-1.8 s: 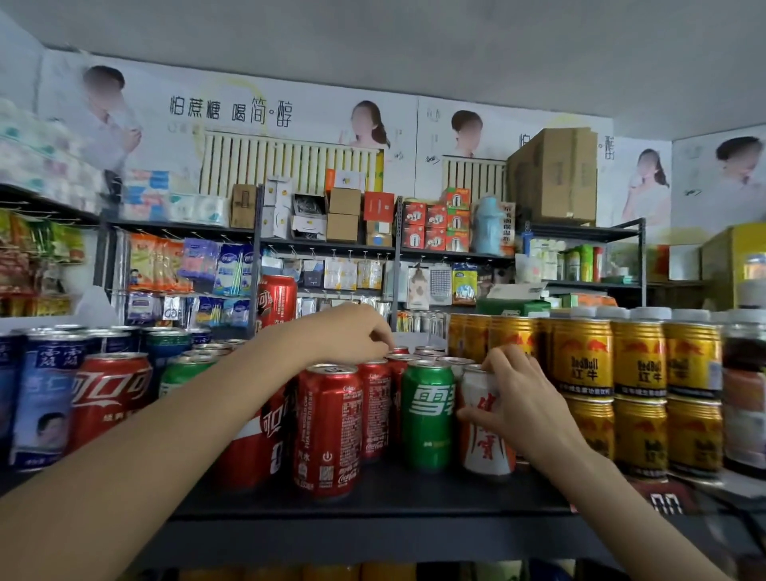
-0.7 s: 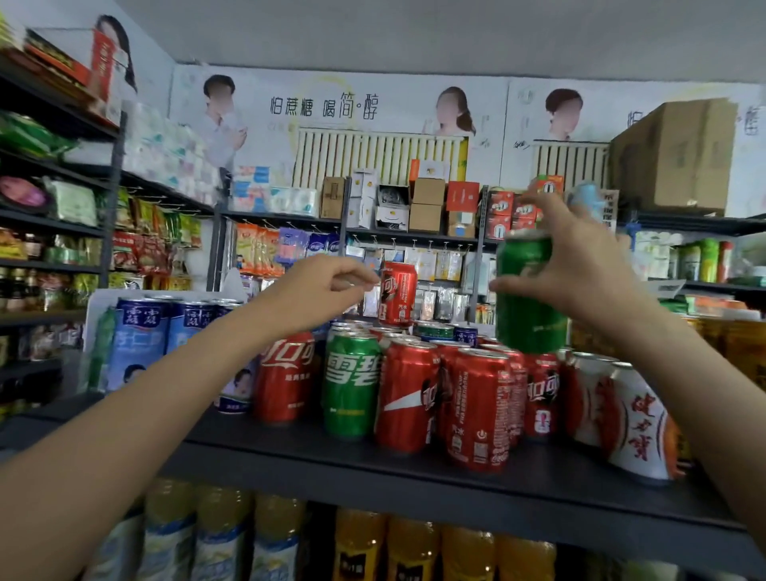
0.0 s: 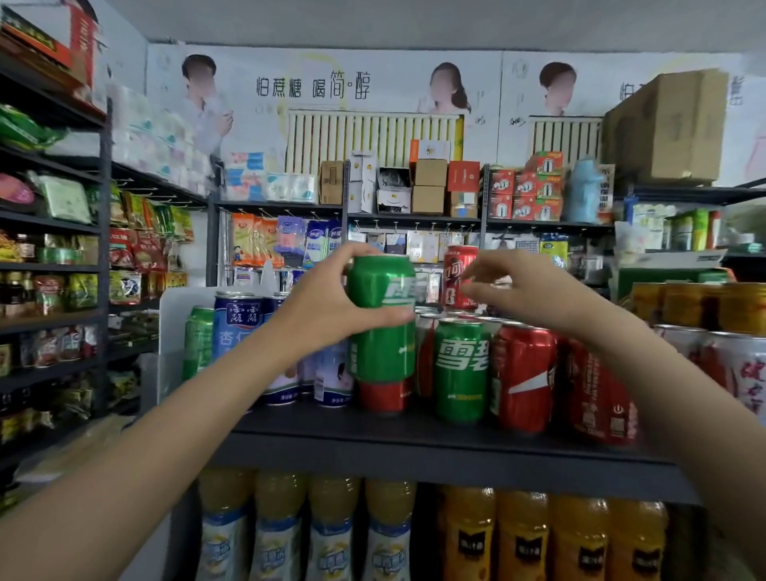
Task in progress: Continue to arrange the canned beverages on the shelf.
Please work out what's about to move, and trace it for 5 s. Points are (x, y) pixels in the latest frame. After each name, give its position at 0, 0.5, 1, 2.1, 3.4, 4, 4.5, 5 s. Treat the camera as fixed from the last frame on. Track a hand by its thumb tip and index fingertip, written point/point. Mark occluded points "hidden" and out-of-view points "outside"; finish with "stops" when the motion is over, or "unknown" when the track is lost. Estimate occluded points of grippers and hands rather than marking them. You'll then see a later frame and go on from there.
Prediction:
green Sprite can: (383, 317) (394, 352) (425, 378) stops
red Coca-Cola can: (602, 393) (602, 393) (602, 393) (667, 378) (684, 384) stops
left hand: (416, 317)/(393, 254) (434, 350)/(399, 292) (471, 366)/(419, 312) (582, 362)/(544, 327) (577, 306)/(586, 302) (608, 320)/(598, 321) (609, 332)/(607, 323) (556, 287)/(561, 283)
right hand: (453, 289)/(456, 281) (452, 368)/(457, 308) (472, 348)/(464, 294) (634, 363)/(655, 316) (602, 311)/(595, 304) (570, 318)/(567, 313) (580, 319)/(577, 300) (600, 319)/(587, 311)

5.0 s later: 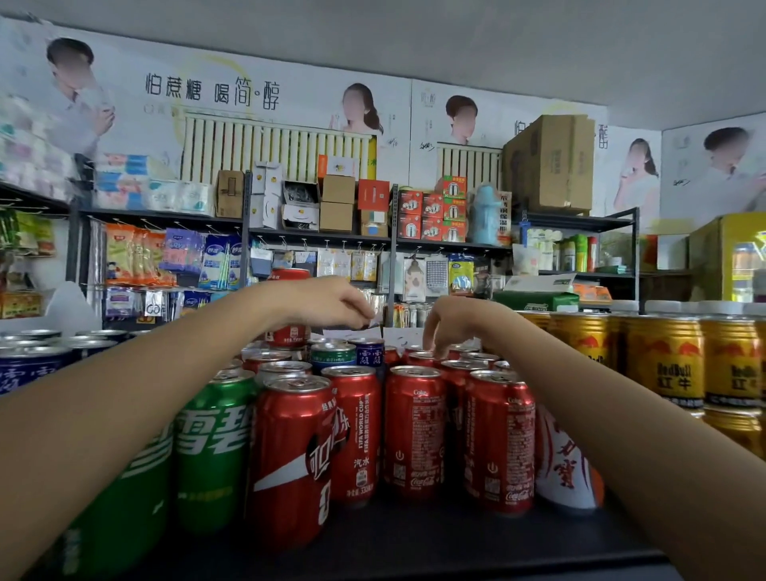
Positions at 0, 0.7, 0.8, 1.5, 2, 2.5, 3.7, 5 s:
blue almond drink can: (367, 357) (364, 337) (358, 301) outside outside outside stops
blue can with yellow lemon: (333, 357) (333, 357) (333, 357) (333, 357) (333, 357) (333, 357) outside outside
left hand: (366, 321)/(381, 315) (318, 324)/(330, 316) (316, 300)/(326, 283) outside outside (103, 328)/(135, 301) outside/(28, 201) outside
right hand: (432, 355)/(424, 345) (351, 313)/(359, 304) (343, 268)/(352, 258) outside outside (231, 300)/(240, 298) outside outside

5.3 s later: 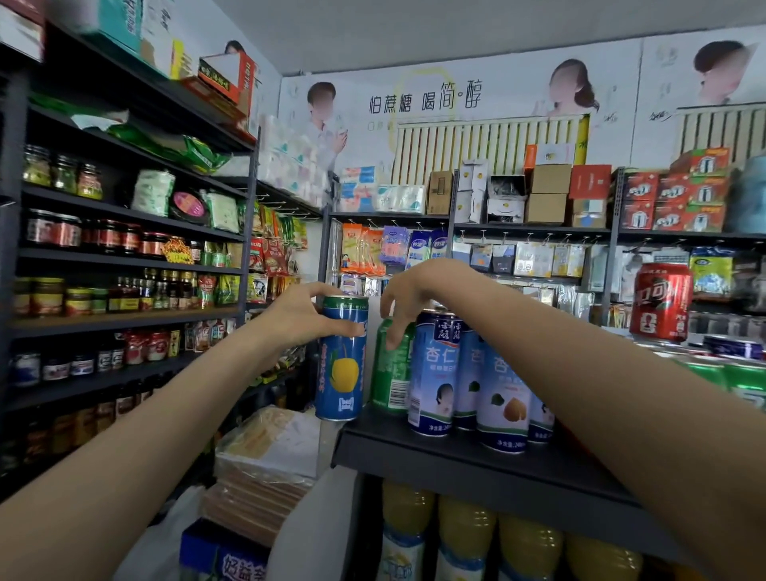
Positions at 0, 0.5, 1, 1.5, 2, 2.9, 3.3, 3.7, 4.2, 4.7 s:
green Sprite can: (393, 365) (380, 361) (458, 246) (579, 244) outside outside outside outside outside outside
blue can with yellow lemon: (341, 358) (325, 341) (385, 349) (403, 357) (403, 357) hidden hidden hidden hidden hidden
left hand: (367, 328)/(353, 299) (349, 312)/(339, 283) (407, 324)/(392, 289) (422, 253)/(418, 233) (733, 386)/(708, 350) outside outside outside outside outside
right hand: (379, 348)/(387, 314) (372, 346)/(376, 308) (443, 234)/(459, 195) (543, 221)/(561, 169) outside outside outside outside outside outside

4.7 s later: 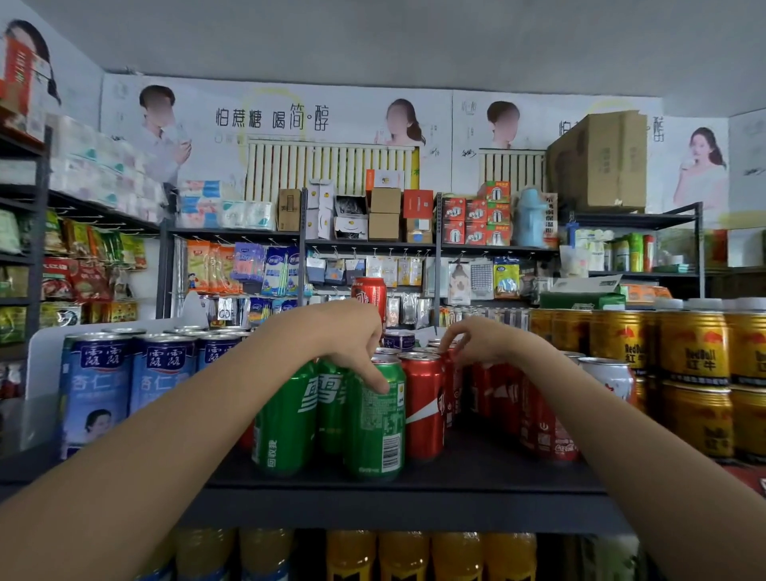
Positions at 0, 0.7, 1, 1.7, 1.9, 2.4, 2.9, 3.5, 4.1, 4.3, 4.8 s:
green Sprite can: (375, 417) (376, 417) (375, 417) (382, 418) (383, 420) (382, 416) (394, 405) stops
red Coca-Cola can with white streak: (421, 405) (421, 405) (424, 406) (497, 411) (497, 412) (497, 412) (497, 412) (497, 412) (497, 412) (495, 411) (489, 411)
white and orange Jianlibao can: hidden hidden hidden hidden hidden (389, 353) (439, 292) (236, 287) (609, 349) (673, 418) (666, 430)
red Coca-Cola can: (449, 389) (472, 394) (470, 399) hidden hidden hidden hidden hidden hidden hidden hidden
left hand: (392, 385)/(367, 360) (393, 384)/(367, 360) (390, 386)/(368, 361) (389, 389)/(374, 362) (384, 391)/(373, 365) (378, 384)/(371, 362) (402, 332)/(395, 298) (269, 272)/(259, 225) (530, 303)/(515, 284) (537, 349)/(531, 331) (547, 358)/(545, 362)
right hand: (451, 359)/(439, 352) (451, 336)/(450, 333) (405, 380)/(397, 358) (450, 360)/(447, 339) (415, 355)/(402, 336) (393, 363)/(389, 344) (428, 268)/(444, 244) (252, 259)/(253, 229) (573, 365)/(601, 281) (633, 426)/(659, 352) (629, 438)/(655, 373)

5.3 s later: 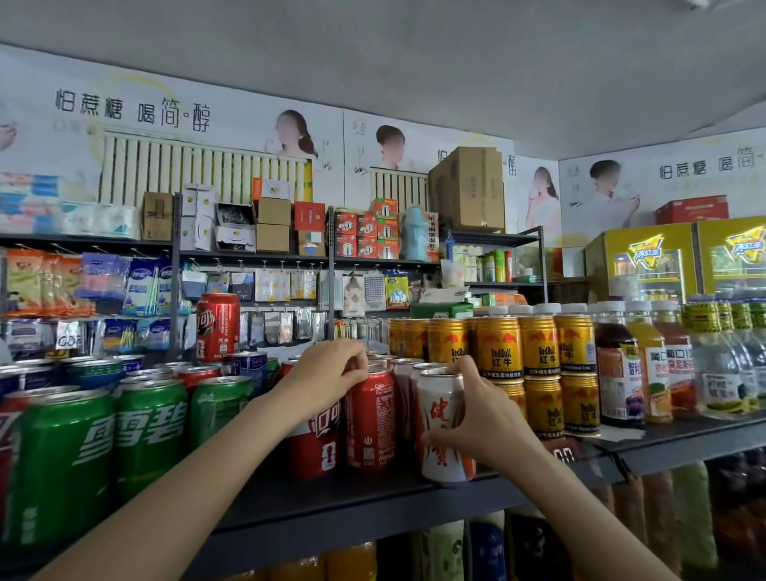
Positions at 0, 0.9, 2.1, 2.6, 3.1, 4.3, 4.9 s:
red Coca-Cola can with white streak: (314, 425) (267, 424) stops
white and orange Jianlibao can: (446, 425) (369, 403) stops
blue almond drink can: (249, 369) (249, 369) outside outside outside outside outside
red Coca-Cola can: (12, 449) (12, 449) (12, 449) outside (26, 439) (229, 354) (197, 397)
left hand: (369, 367)/(369, 372) (222, 343)/(238, 342) outside outside outside (92, 360)/(101, 351) (118, 439)/(149, 379)
right hand: (416, 437)/(442, 374) (298, 345)/(306, 319) outside outside/(19, 382) (4, 381)/(43, 367) (201, 322)/(218, 320) (176, 369)/(192, 361)

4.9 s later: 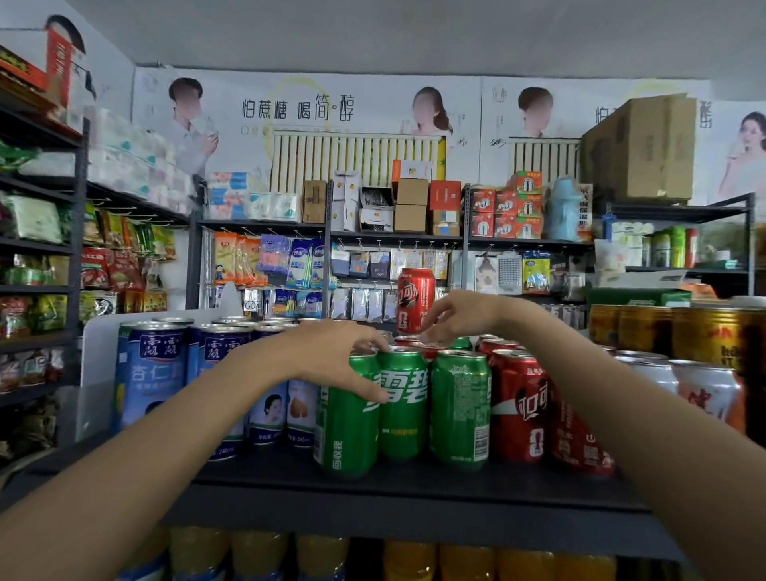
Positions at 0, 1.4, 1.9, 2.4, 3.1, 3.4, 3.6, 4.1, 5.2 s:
green Sprite can: (347, 413) (347, 413) (347, 413) (353, 412) (426, 413) (426, 413) (426, 413) (423, 413) (473, 415)
green Sprite can: (402, 404) (402, 404) (402, 404) (406, 404) (471, 403) (471, 400) (468, 396) (467, 405) hidden
green Sprite can: (461, 407) (466, 314) (460, 380) (463, 395) hidden hidden hidden hidden hidden
red Coca-Cola can: (425, 365) (436, 392) (436, 392) (436, 392) hidden hidden hidden hidden hidden
left hand: (394, 396)/(397, 344) (434, 336)/(431, 342) (425, 333)/(420, 336) (381, 378)/(380, 348) (424, 326)/(430, 320) (415, 343)/(422, 341) (410, 341)/(412, 343) (384, 330)/(394, 328) (332, 322)/(346, 327)
right hand: (416, 337)/(418, 331) (455, 310)/(469, 271) (447, 355)/(451, 336) (384, 389)/(390, 350) (452, 392)/(452, 352) (451, 388)/(451, 348) (450, 382)/(450, 344) (401, 399)/(409, 353) (352, 376)/(358, 333)

